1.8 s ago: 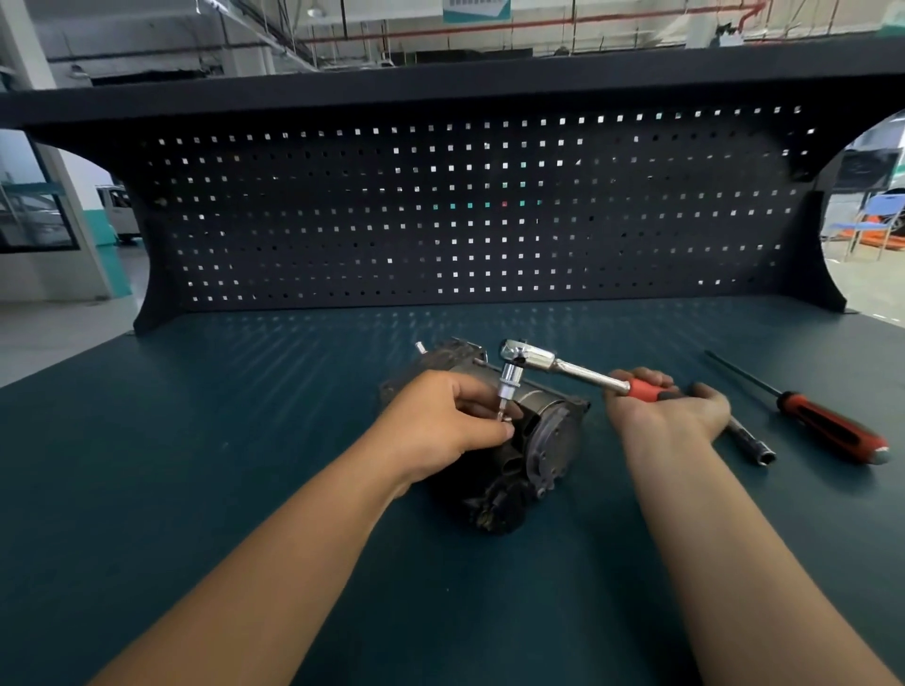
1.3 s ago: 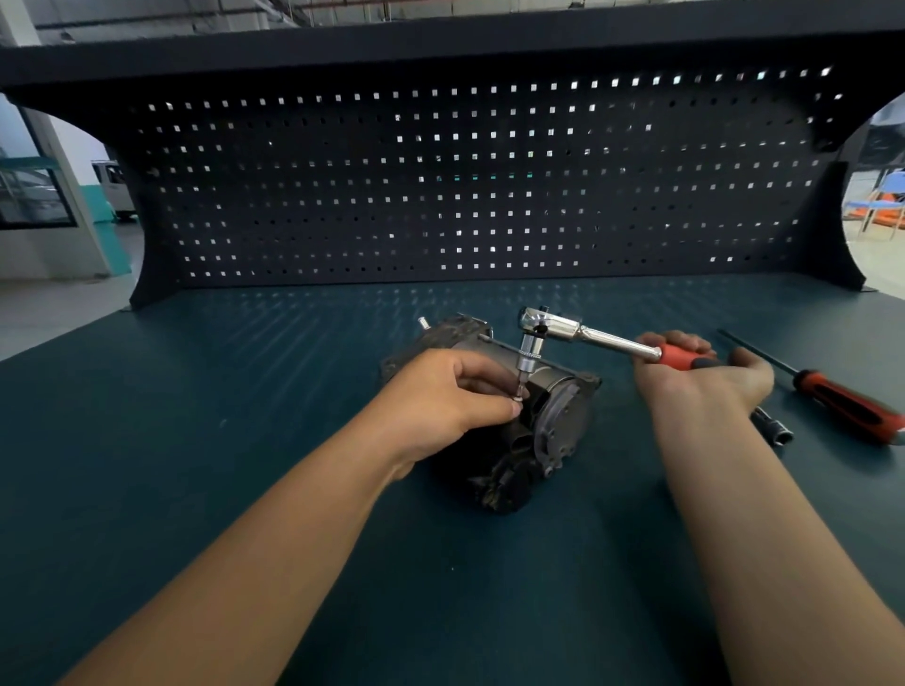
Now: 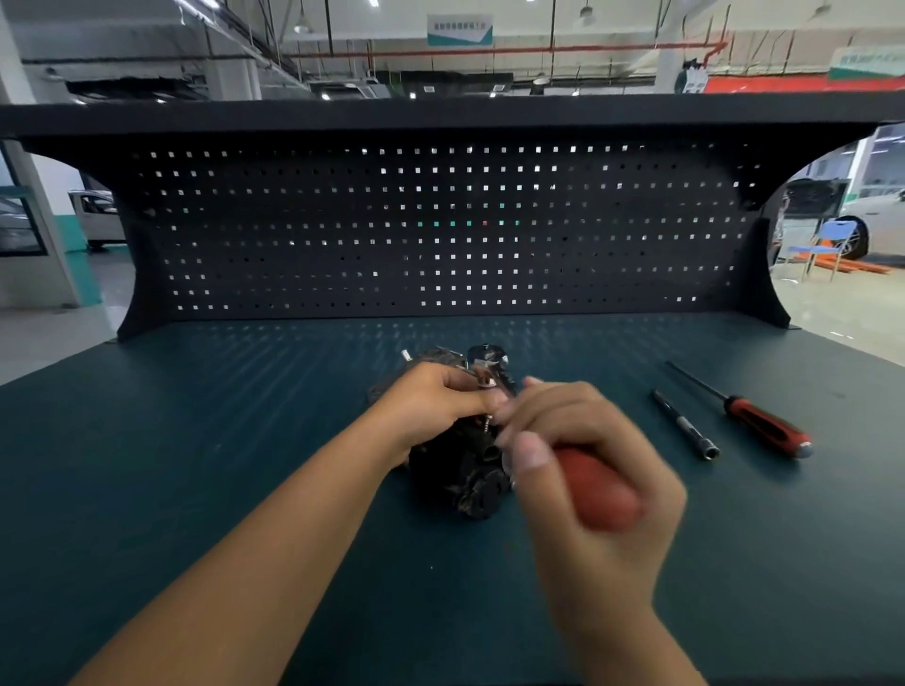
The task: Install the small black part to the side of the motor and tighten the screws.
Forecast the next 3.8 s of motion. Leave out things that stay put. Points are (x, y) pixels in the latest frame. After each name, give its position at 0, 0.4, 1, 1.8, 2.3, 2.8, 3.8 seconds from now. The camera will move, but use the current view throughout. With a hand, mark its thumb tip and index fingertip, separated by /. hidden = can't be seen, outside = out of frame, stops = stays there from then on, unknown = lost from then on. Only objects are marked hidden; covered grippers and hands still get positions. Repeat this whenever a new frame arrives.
ratchet wrench with red handle: (566, 460) (563, 430) (560, 384) (617, 379) (392, 430) (578, 366) (585, 381)

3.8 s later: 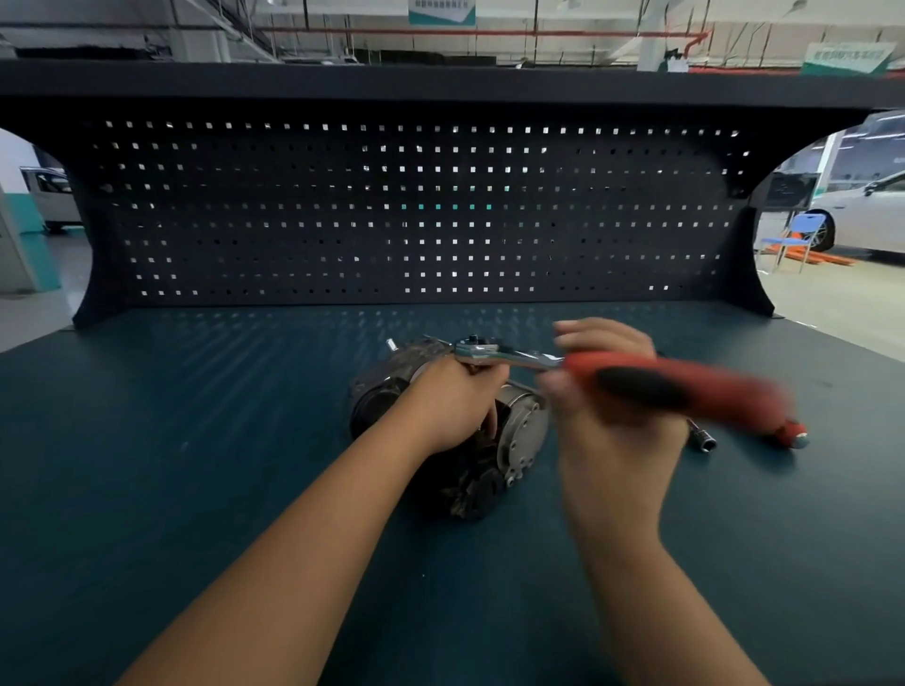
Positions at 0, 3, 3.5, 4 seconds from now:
ratchet wrench with red handle: (601, 373) (620, 425) (635, 375) (613, 398)
left hand: (503, 360)/(493, 408) (506, 358)/(509, 392) (513, 360)/(497, 416) (504, 370)/(494, 396)
right hand: (524, 372)/(549, 358) (494, 353)/(492, 340) (578, 339)/(579, 350) (536, 358)/(568, 341)

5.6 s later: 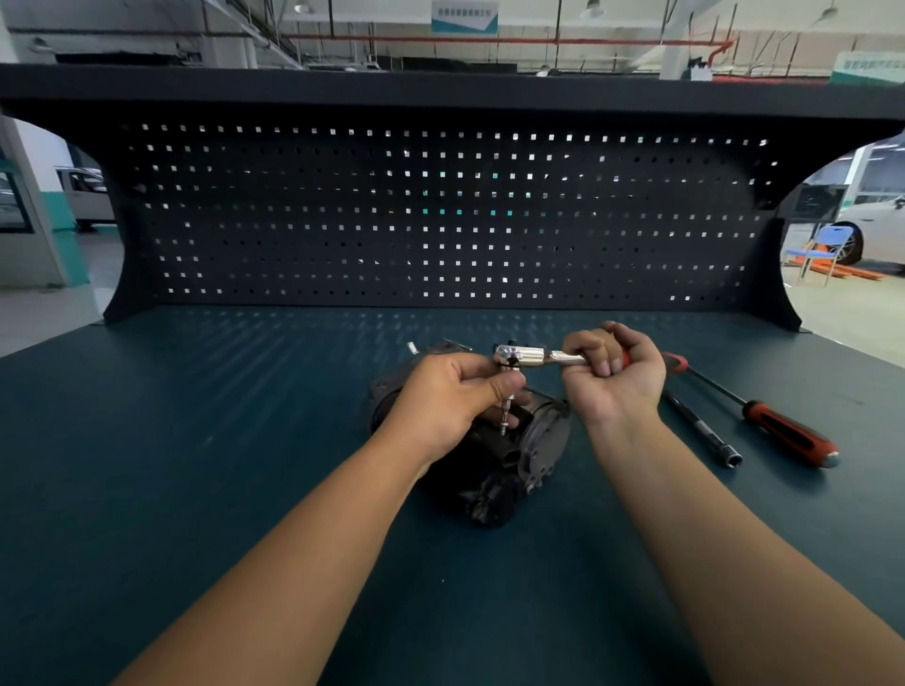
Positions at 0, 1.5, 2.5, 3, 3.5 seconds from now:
ratchet wrench with red handle: (580, 358) (596, 442) (623, 434) (380, 384) (628, 410)
left hand: (522, 377)/(528, 378) (524, 388)/(530, 402) (520, 388)/(536, 388) unknown
right hand: (606, 332)/(621, 339) (517, 395)/(522, 404) (697, 459)/(690, 455) (206, 402)/(233, 399) (727, 423)/(672, 357)

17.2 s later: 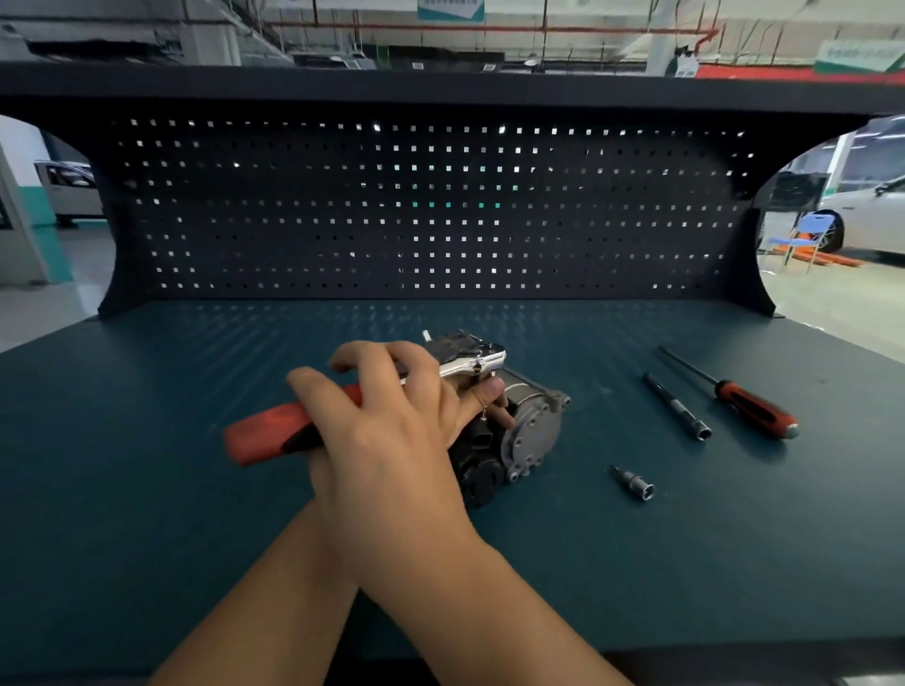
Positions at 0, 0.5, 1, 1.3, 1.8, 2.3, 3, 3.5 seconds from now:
ratchet wrench with red handle: (353, 399) (376, 390) (522, 374) (637, 385) (699, 427) (650, 440) stops
gray and black motor assembly: (488, 424) (488, 424) (488, 424) (488, 424) (471, 415) (476, 409) (454, 404) (456, 406)
right hand: (322, 419)/(287, 364) (359, 421)/(341, 366) (532, 399)/(469, 310) (579, 409)/(574, 355) (681, 428)/(678, 437) (639, 440)/(644, 434) (652, 428)/(644, 426) (490, 428)/(495, 369)

